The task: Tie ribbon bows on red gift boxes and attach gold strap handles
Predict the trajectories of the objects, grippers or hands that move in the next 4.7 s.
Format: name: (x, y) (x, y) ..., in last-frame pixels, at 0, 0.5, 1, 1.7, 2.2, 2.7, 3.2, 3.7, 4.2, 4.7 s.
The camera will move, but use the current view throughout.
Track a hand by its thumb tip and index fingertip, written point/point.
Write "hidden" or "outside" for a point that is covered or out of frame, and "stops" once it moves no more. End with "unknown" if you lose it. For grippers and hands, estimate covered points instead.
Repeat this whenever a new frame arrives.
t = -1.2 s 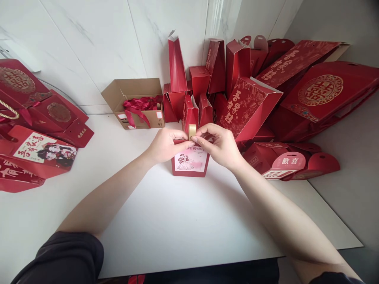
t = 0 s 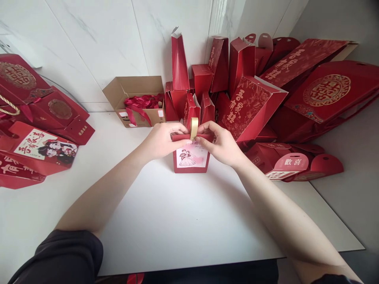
red gift box with pink wedding card: (191, 155) (191, 155) (192, 157) (192, 157) (183, 145) (182, 139) (180, 143) (181, 159) (181, 162) (182, 164)
gold strap handle: (194, 128) (194, 131) (195, 133) (195, 131) (183, 117) (181, 111) (178, 116) (183, 138) (183, 141) (183, 142)
left hand: (191, 142)/(191, 138) (194, 143)/(193, 144) (194, 145)/(194, 145) (192, 142)/(186, 148) (180, 126)/(178, 123) (173, 140)/(177, 137) (172, 148)/(175, 142) (178, 151)/(177, 146) (177, 149)/(178, 150) (178, 151)/(178, 151)
right hand: (198, 139)/(197, 133) (200, 139)/(201, 145) (201, 143)/(201, 147) (198, 142)/(200, 145) (200, 134)/(200, 129) (196, 144)/(193, 141) (193, 150)/(190, 145) (191, 145)/(189, 144) (187, 150)/(185, 149) (187, 150)/(185, 151)

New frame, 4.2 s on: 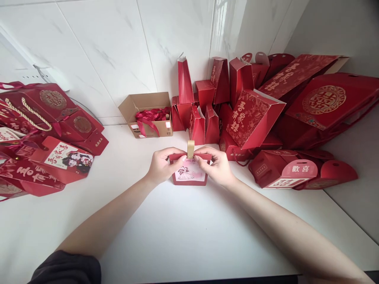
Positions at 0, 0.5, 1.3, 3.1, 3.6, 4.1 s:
red gift box with pink wedding card: (190, 170) (191, 171) (189, 156) (190, 147) (188, 155) (188, 156)
gold strap handle: (191, 149) (191, 150) (188, 129) (194, 124) (187, 120) (191, 121)
left hand: (185, 157)/(186, 158) (186, 159)/(186, 159) (177, 151)/(179, 152) (189, 165)/(175, 143) (183, 161)/(184, 146) (182, 161)/(189, 148)
right hand: (195, 157)/(193, 157) (195, 158)/(193, 159) (200, 152)/(194, 149) (197, 156)/(201, 154) (193, 166)/(191, 144) (195, 165)/(190, 143)

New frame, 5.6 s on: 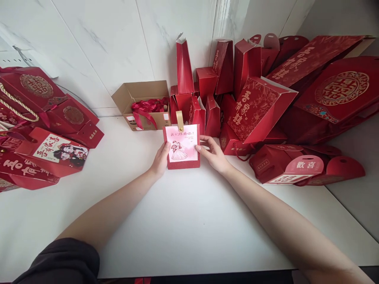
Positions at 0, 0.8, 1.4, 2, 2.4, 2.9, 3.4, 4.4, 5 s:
red gift box with pink wedding card: (182, 146) (183, 147) (183, 146) (175, 147) (181, 144) (170, 152) (64, 138) (61, 149) (56, 148)
gold strap handle: (179, 120) (180, 120) (180, 120) (178, 119) (176, 119) (165, 125) (30, 114) (18, 131) (27, 127)
left hand: (169, 142)/(178, 139) (172, 142)/(178, 140) (171, 142)/(179, 140) (169, 140)/(177, 136) (169, 143)/(167, 133) (170, 137)/(167, 136) (53, 128)/(46, 130) (82, 155)/(41, 131) (149, 149)/(148, 135)
right hand: (198, 147)/(197, 141) (198, 147)/(192, 147) (198, 147)/(192, 147) (204, 139)/(195, 149) (203, 141)/(195, 145) (194, 153)/(189, 151) (191, 157)/(188, 156) (187, 160)/(185, 158) (187, 160)/(184, 158)

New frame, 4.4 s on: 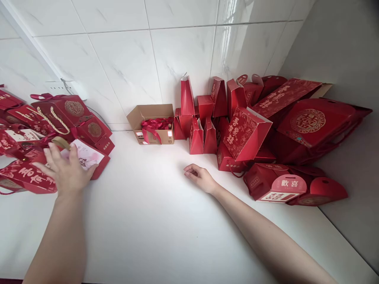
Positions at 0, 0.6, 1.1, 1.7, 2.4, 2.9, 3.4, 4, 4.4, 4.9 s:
gold strap handle: hidden hidden hidden (157, 125) (186, 159) (191, 151) (187, 151) (199, 144) (335, 81) (368, 71)
left hand: (98, 163)/(74, 143) (153, 162)/(154, 150) (170, 125)/(167, 124) (143, 109)/(151, 116) (189, 143)/(193, 147) (196, 158)/(194, 159) (190, 154)/(188, 154) (187, 138)/(188, 133) (216, 130)/(210, 125) (204, 127)/(201, 134)
right hand: (186, 174)/(185, 172) (186, 174)/(184, 172) (186, 173)/(183, 173) (186, 174)/(184, 174) (186, 166)/(183, 173) (191, 161)/(189, 169) (189, 164)/(189, 168) (199, 155)/(198, 159) (280, 124)/(280, 128) (320, 117)/(321, 123)

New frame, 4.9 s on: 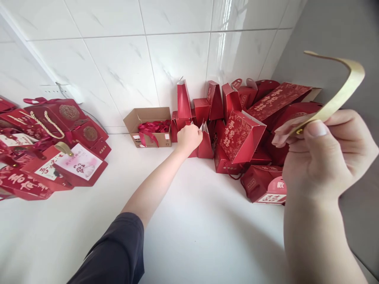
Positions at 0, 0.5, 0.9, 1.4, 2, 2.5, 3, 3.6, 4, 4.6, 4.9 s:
red gift box with pink wedding card: (204, 142) (195, 179) (193, 177) (186, 163) (186, 162) (186, 161) (187, 162) (188, 170) (188, 165) (186, 173) (186, 173)
gold strap handle: (351, 81) (271, 104) (208, 135) (204, 156) (202, 156) hidden hidden (203, 152) (206, 154) (199, 159) (204, 159)
left hand: (201, 130)/(199, 137) (188, 150)/(189, 156) (183, 171)/(184, 168) (176, 163)/(178, 162) (175, 162)/(178, 163) (174, 163)/(179, 162) (174, 163)/(179, 161) (197, 190)/(172, 156) (191, 186)/(171, 157) (189, 186)/(174, 175) (189, 189)/(172, 173)
right hand: (309, 123)/(311, 129) (260, 132)/(257, 137) (216, 146)/(218, 134) (204, 163)/(199, 166) (201, 160)/(199, 167) (201, 161)/(199, 167) (203, 160)/(201, 167) (197, 160)/(202, 168) (202, 163)/(210, 172) (202, 176)/(208, 182) (206, 172)/(212, 178)

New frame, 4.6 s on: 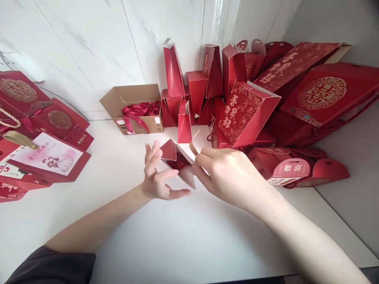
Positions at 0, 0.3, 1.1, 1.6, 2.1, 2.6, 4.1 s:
red gift box with pink wedding card: (178, 162) (179, 162) (195, 146) (192, 143) (190, 143) (180, 145) (173, 143)
gold strap handle: (193, 144) (200, 144) (218, 124) (220, 128) (223, 127) (202, 149) (188, 155)
left hand: (183, 176)/(165, 165) (182, 180)/(162, 163) (176, 155)/(180, 151) (188, 170)/(178, 147) (179, 158)/(180, 156) (167, 150)/(169, 155) (180, 161)/(180, 164)
right hand: (198, 165)/(204, 171) (202, 160)/(209, 167) (204, 149)/(212, 149) (205, 152)/(213, 154) (195, 152)/(200, 136) (193, 148)/(195, 152) (184, 164)/(178, 156)

